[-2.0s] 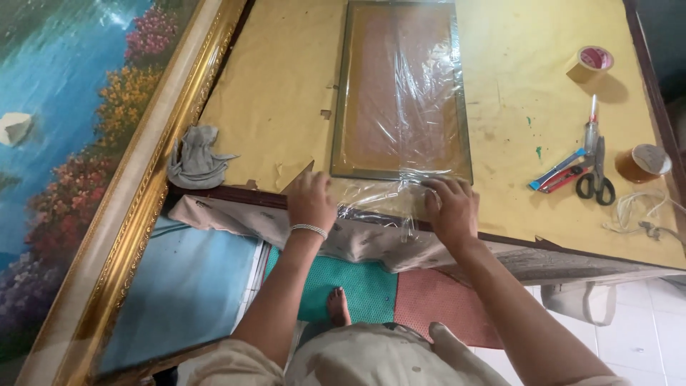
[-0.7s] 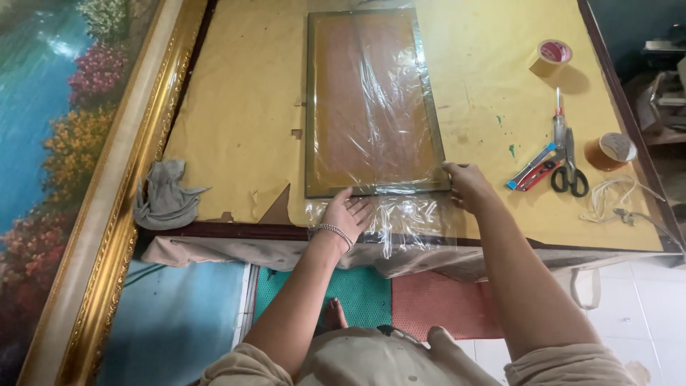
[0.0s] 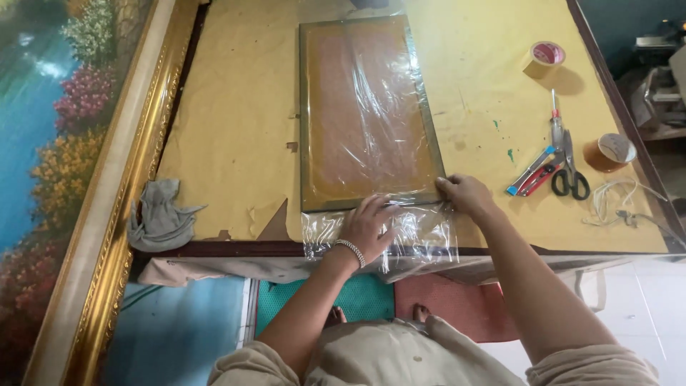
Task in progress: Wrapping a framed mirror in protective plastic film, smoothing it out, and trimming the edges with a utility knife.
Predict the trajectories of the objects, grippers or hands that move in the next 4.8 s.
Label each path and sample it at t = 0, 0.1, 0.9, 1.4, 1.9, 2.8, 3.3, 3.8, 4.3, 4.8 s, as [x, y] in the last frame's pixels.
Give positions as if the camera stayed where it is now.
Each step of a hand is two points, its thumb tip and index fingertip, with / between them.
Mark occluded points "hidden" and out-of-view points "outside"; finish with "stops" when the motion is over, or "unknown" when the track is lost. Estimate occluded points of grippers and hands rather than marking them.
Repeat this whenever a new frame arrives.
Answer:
clear plastic film: [368, 123] [370, 122] [370, 131] [366, 113] [368, 102] [371, 96] stops
left hand: [396, 232]/[397, 208] [395, 248]/[396, 217] [311, 257]/[316, 243] [303, 194]/[302, 197] [308, 168]/[299, 181] [395, 164]/[387, 162] [413, 160]/[404, 142] [435, 163]/[433, 162] [431, 158]/[431, 156] [434, 164]/[426, 154]
right hand: [430, 183]/[439, 190] [437, 180]/[448, 186] [448, 255]/[428, 238] [451, 186]/[448, 186] [439, 145]/[441, 152] [447, 153]/[458, 145] [437, 163]/[444, 147] [442, 180]/[447, 179] [434, 169]/[433, 169] [433, 168]/[434, 169]

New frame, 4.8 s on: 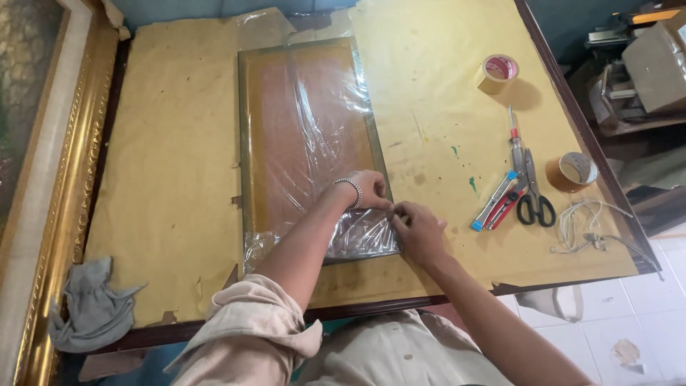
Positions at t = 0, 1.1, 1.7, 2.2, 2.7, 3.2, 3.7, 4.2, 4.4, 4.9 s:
left hand: [390, 210]/[381, 198] [391, 190]/[390, 178] [389, 245]/[389, 203] [360, 206]/[354, 174] [391, 249]/[393, 213] [265, 237]/[252, 232] [254, 245]/[244, 244] [249, 242]/[238, 237] [244, 248]/[245, 243] [254, 254]/[246, 242]
right hand: [390, 215]/[392, 214] [381, 252]/[387, 218] [383, 228]/[386, 201] [389, 226]/[390, 199] [392, 212]/[389, 189] [390, 207]/[393, 197] [389, 206]/[385, 188] [393, 204]/[391, 192] stops

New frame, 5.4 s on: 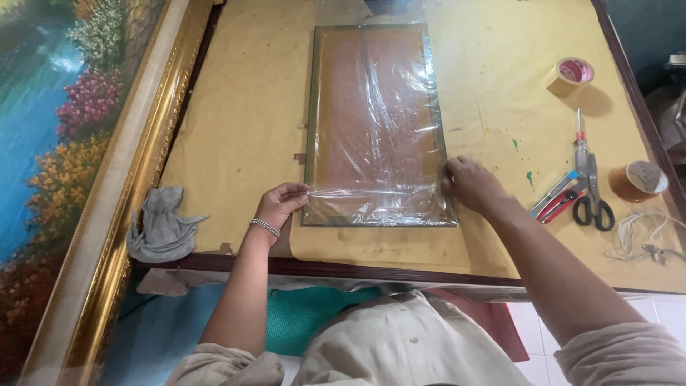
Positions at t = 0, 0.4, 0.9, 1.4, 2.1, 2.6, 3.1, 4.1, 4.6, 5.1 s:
left hand: [310, 200]/[306, 186] [311, 199]/[307, 187] [308, 201]/[307, 191] [395, 191]/[376, 169] [392, 168]/[387, 165] [385, 185]/[386, 180] [387, 191]/[386, 188] [433, 232]/[443, 199] [434, 214]/[445, 191] [438, 216]/[448, 189]
right hand: [444, 180]/[448, 175] [448, 185]/[448, 175] [446, 197]/[438, 186] [451, 192]/[455, 163] [454, 188]/[459, 168] [454, 184]/[450, 179] [452, 191]/[448, 180] [451, 182]/[459, 176] [437, 210]/[447, 184] [542, 194]/[565, 190]

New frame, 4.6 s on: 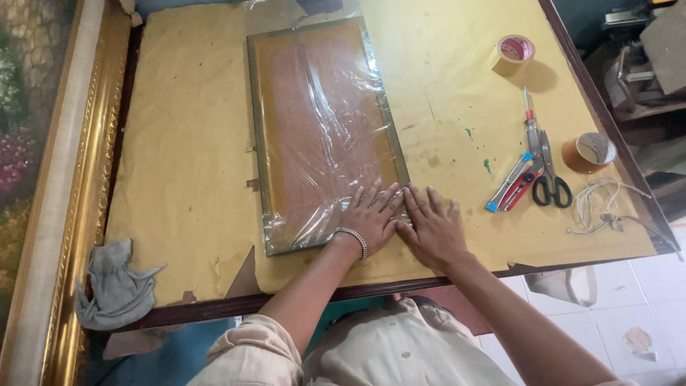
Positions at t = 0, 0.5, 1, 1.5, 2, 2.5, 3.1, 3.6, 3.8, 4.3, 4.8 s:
blue and silver utility knife: [509, 181] [511, 178] [477, 171] [420, 191] [416, 193] [419, 195] [447, 184] [387, 190] [340, 195] [356, 186] [356, 186]
left hand: [397, 222]/[403, 196] [400, 225]/[406, 194] [400, 223]/[406, 193] [405, 219]/[403, 191] [402, 219]/[404, 182] [404, 220]/[405, 184] [420, 235]/[415, 199] [300, 220]/[274, 194] [257, 229]/[241, 224] [263, 235]/[260, 232] [261, 232]/[257, 228]
right hand: [396, 222]/[404, 191] [499, 184]/[520, 175] [472, 173]/[477, 180] [424, 195]/[418, 178] [430, 206]/[410, 180] [428, 208]/[412, 181] [445, 187]/[447, 195] [388, 198]/[391, 187] [345, 198]/[346, 186] [273, 226]/[256, 200] [273, 220]/[268, 207]

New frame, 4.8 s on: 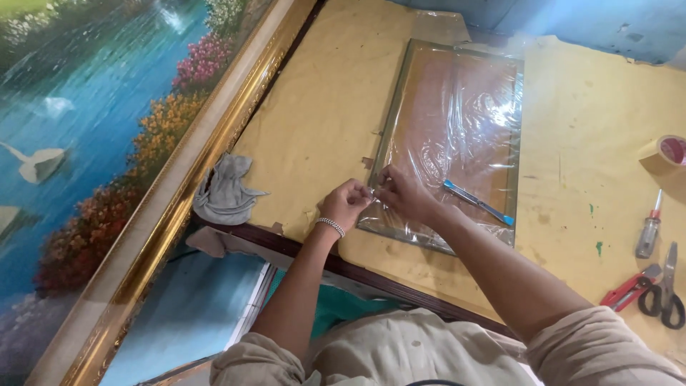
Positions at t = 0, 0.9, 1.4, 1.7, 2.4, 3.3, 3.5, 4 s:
blue and silver utility knife: [478, 203] [478, 203] [478, 203] [478, 203] [478, 203] [478, 203] [478, 203] [462, 172]
left hand: [370, 202]/[368, 197] [371, 195]/[374, 190] [368, 193]/[356, 183] [363, 194]/[357, 189] [367, 206]/[360, 191] [365, 231]/[371, 207] [373, 234]/[369, 201] [376, 228]/[367, 197]
right hand: [380, 197]/[381, 184] [395, 202]/[398, 201] [375, 203]/[372, 192] [369, 199]/[367, 189] [366, 193]/[368, 187] [368, 200]/[375, 189] [373, 193]/[380, 182] [454, 176]/[466, 173]

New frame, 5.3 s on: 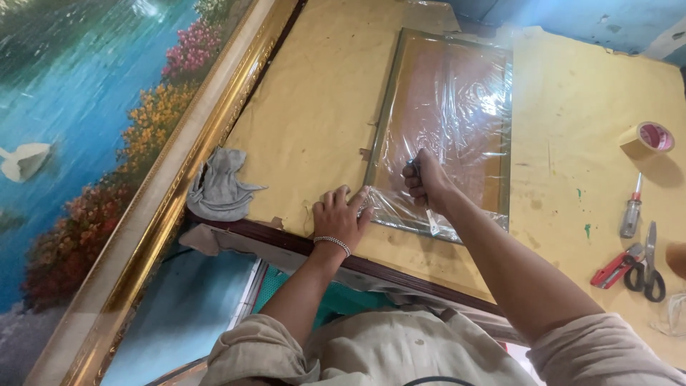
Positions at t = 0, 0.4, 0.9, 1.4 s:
blue and silver utility knife: [416, 172] [382, 187] [371, 190] [371, 194]
right hand: [410, 161]/[414, 173] [381, 192]/[371, 175] [373, 200]/[365, 178] [372, 199]/[362, 177]

